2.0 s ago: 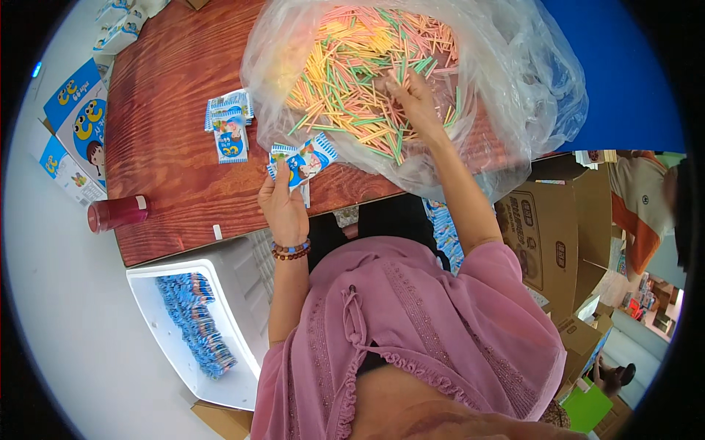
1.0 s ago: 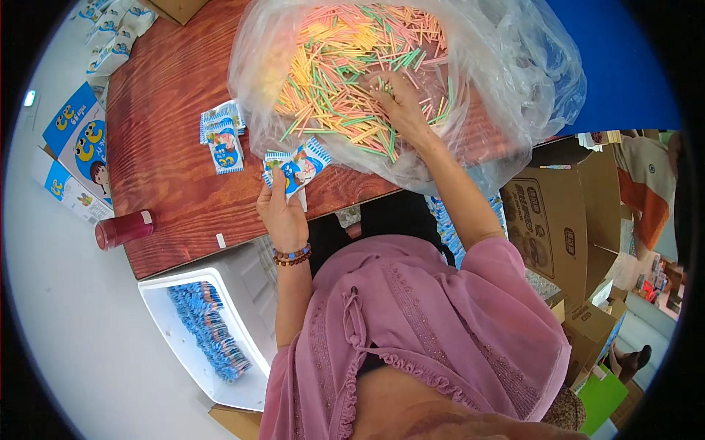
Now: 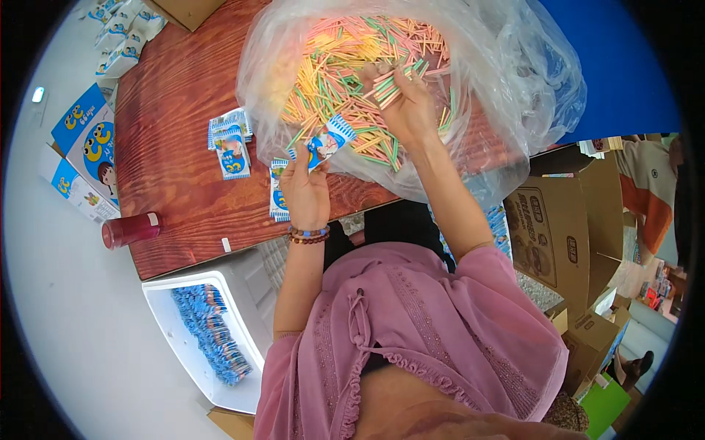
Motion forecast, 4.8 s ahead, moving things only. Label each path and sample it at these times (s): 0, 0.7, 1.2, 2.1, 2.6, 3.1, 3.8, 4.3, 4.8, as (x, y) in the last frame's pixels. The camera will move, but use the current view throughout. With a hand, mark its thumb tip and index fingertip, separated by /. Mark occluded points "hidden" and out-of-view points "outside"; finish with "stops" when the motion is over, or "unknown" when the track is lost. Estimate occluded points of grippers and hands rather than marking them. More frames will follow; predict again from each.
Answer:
blue and white candy packet: (326, 143) (328, 138) (327, 140) (314, 137) (315, 124) (295, 140) (239, 163) (241, 159) (235, 162)
bunch of colorful candy sticks: (393, 85) (376, 98) (358, 112) hidden hidden hidden hidden hidden hidden
left hand: (298, 149)/(304, 149) (301, 146)/(314, 148) (304, 146)/(315, 144) (296, 142)/(308, 130) (290, 142)/(302, 122) (299, 145)/(299, 134) (251, 170)/(219, 161) (250, 173)/(223, 154) (285, 195)/(267, 197)
right hand: (400, 67)/(392, 68) (377, 83)/(375, 81) (368, 101)/(360, 96) (330, 130)/(322, 107) (338, 117)/(332, 108) (302, 124)/(303, 128) (247, 144)/(255, 142) (315, 163)/(315, 159) (357, 171)/(354, 167)

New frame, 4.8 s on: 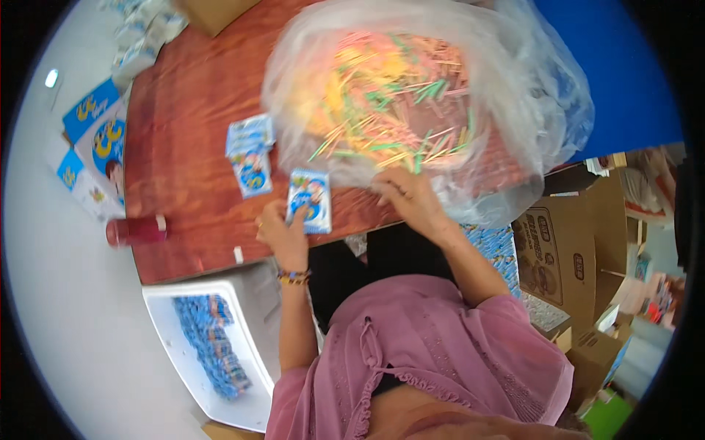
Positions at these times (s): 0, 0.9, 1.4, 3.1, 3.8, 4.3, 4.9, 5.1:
blue and white candy packet: (310, 201) (385, 174) (445, 161) (352, 192) (369, 210) (353, 209) stops
left hand: (303, 208)/(284, 209) (341, 196)/(340, 184) (400, 161)/(401, 157) (328, 193)/(324, 178) (334, 200)/(342, 198) (326, 209)/(333, 205) stops
right hand: (380, 186)/(378, 182) (425, 178)/(419, 165) (436, 156)/(423, 146) (394, 186)/(384, 166) (384, 226)/(372, 216) (381, 149)/(382, 130) (390, 133)/(394, 128) (392, 126)/(399, 124)

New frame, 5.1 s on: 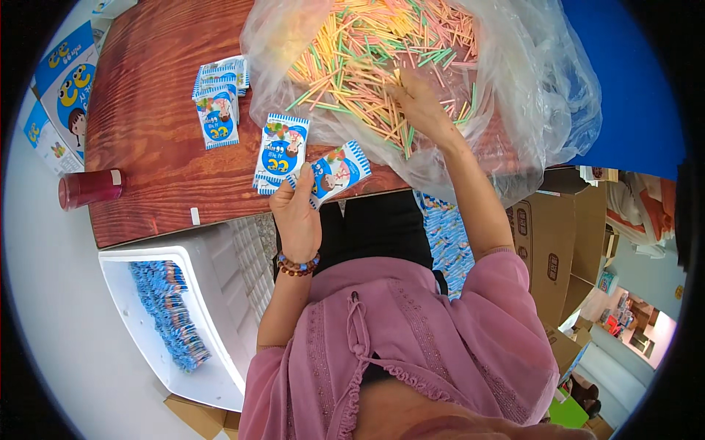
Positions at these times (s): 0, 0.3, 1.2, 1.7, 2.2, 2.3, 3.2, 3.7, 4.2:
blue and white candy packet: (337, 173) (342, 174) (343, 177) (347, 173) (349, 128) (347, 129) (263, 134) (219, 147) (214, 127)
bunch of colorful candy sticks: (390, 77) (392, 81) (416, 71) (416, 72) (432, 83) (416, 92) hidden hidden hidden
left hand: (303, 169)/(312, 166) (308, 171)/(317, 167) (310, 174)/(319, 169) (311, 169)/(320, 166) (314, 131)/(327, 132) (310, 131)/(322, 132) (250, 138)/(267, 116) (230, 149)/(227, 134) (266, 166)/(243, 160)
right hand: (387, 86)/(394, 85) (389, 84)/(395, 84) (408, 73)/(407, 68) (406, 77)/(409, 77) (441, 73)/(425, 69) (430, 82)/(413, 78) (288, 160)/(267, 102) (240, 121)/(239, 122) (235, 93)/(241, 91)

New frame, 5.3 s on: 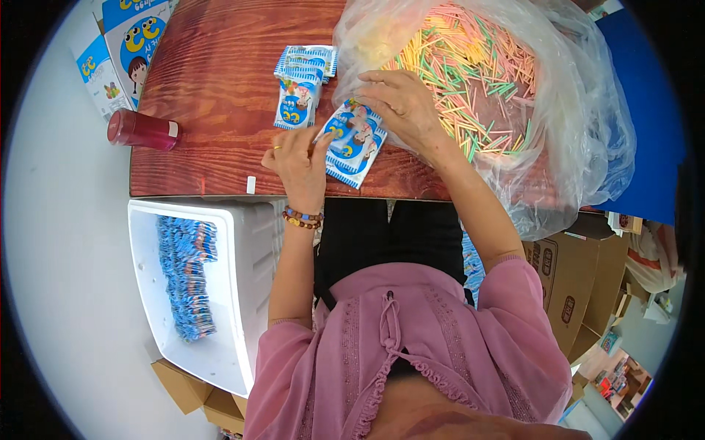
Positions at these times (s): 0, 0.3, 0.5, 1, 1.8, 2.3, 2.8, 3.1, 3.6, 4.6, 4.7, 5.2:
blue and white candy packet: (350, 135) (345, 123) (363, 133) (371, 149) (377, 150) (379, 157) (388, 165) (377, 161) stops
left hand: (325, 138)/(314, 129) (341, 124)/(336, 111) (345, 130)/(345, 124) (349, 147)/(351, 136) (361, 152)/(360, 144) (348, 150)/(355, 144) (350, 153)/(359, 146) (342, 154)/(353, 146) (343, 153)/(356, 149) (348, 155)/(357, 148) stops
right hand: (368, 98)/(365, 87) (382, 110)/(378, 113) (387, 124)/(384, 127) (395, 147)/(390, 144) (403, 149)/(404, 148) (406, 178)/(404, 149) (423, 176)/(412, 168) (454, 110)/(464, 91) (455, 114)/(461, 102) (435, 94)/(439, 86) stops

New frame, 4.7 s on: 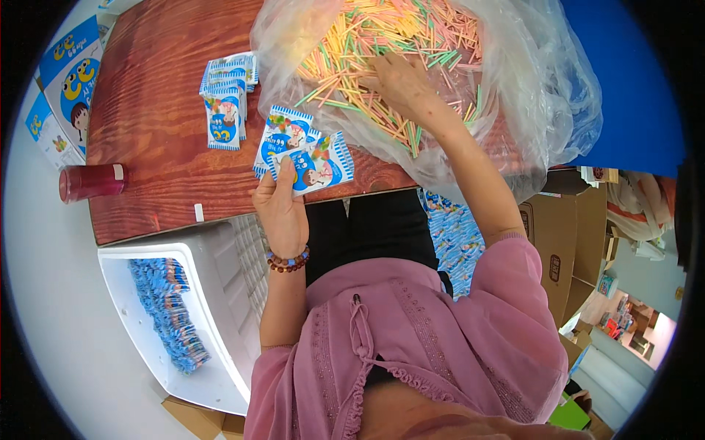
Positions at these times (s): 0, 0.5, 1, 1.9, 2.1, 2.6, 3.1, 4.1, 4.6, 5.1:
bunch of colorful candy sticks: hidden hidden (402, 57) (414, 62) (407, 71) (406, 72) (414, 74) (414, 70) (414, 68) (417, 73)
right hand: (371, 85)/(373, 70) (375, 81)/(376, 66) (399, 63)/(394, 63) (403, 66)/(396, 55) (401, 68)/(396, 61) (399, 76)/(395, 64) (409, 78)/(401, 65) (395, 94)/(395, 76) (408, 74)/(406, 70) (410, 74)/(404, 71)

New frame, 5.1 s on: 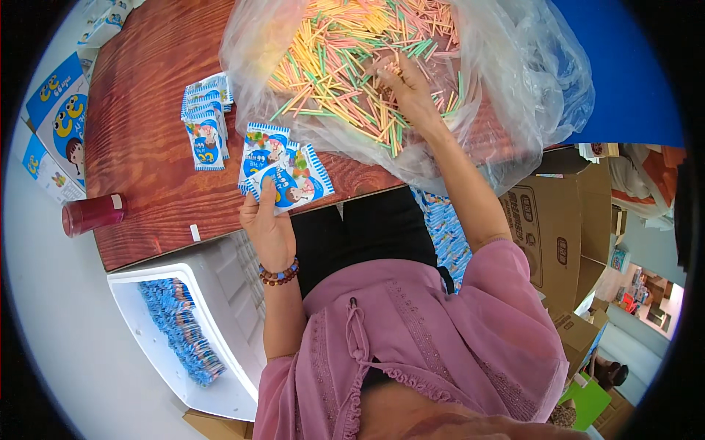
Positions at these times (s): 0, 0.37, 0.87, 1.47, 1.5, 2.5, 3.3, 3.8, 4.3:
blue and white candy packet: (299, 171) (299, 165) (300, 155) (311, 137) (310, 137) (310, 133) (305, 137) (297, 140) (252, 158)
bunch of colorful candy sticks: (391, 68) (382, 71) (402, 61) (355, 94) (352, 96) (331, 114) hidden hidden hidden
green candy stick: hidden hidden hidden hidden hidden hidden (389, 71) (317, 116) (256, 148)
right hand: (384, 71)/(378, 68) (371, 80)/(372, 77) (411, 49)/(398, 48) (368, 82)/(353, 77) (364, 85)/(350, 80) (333, 112)/(300, 89) (401, 81)/(402, 77) (336, 104)/(332, 97) (270, 157)/(266, 145)

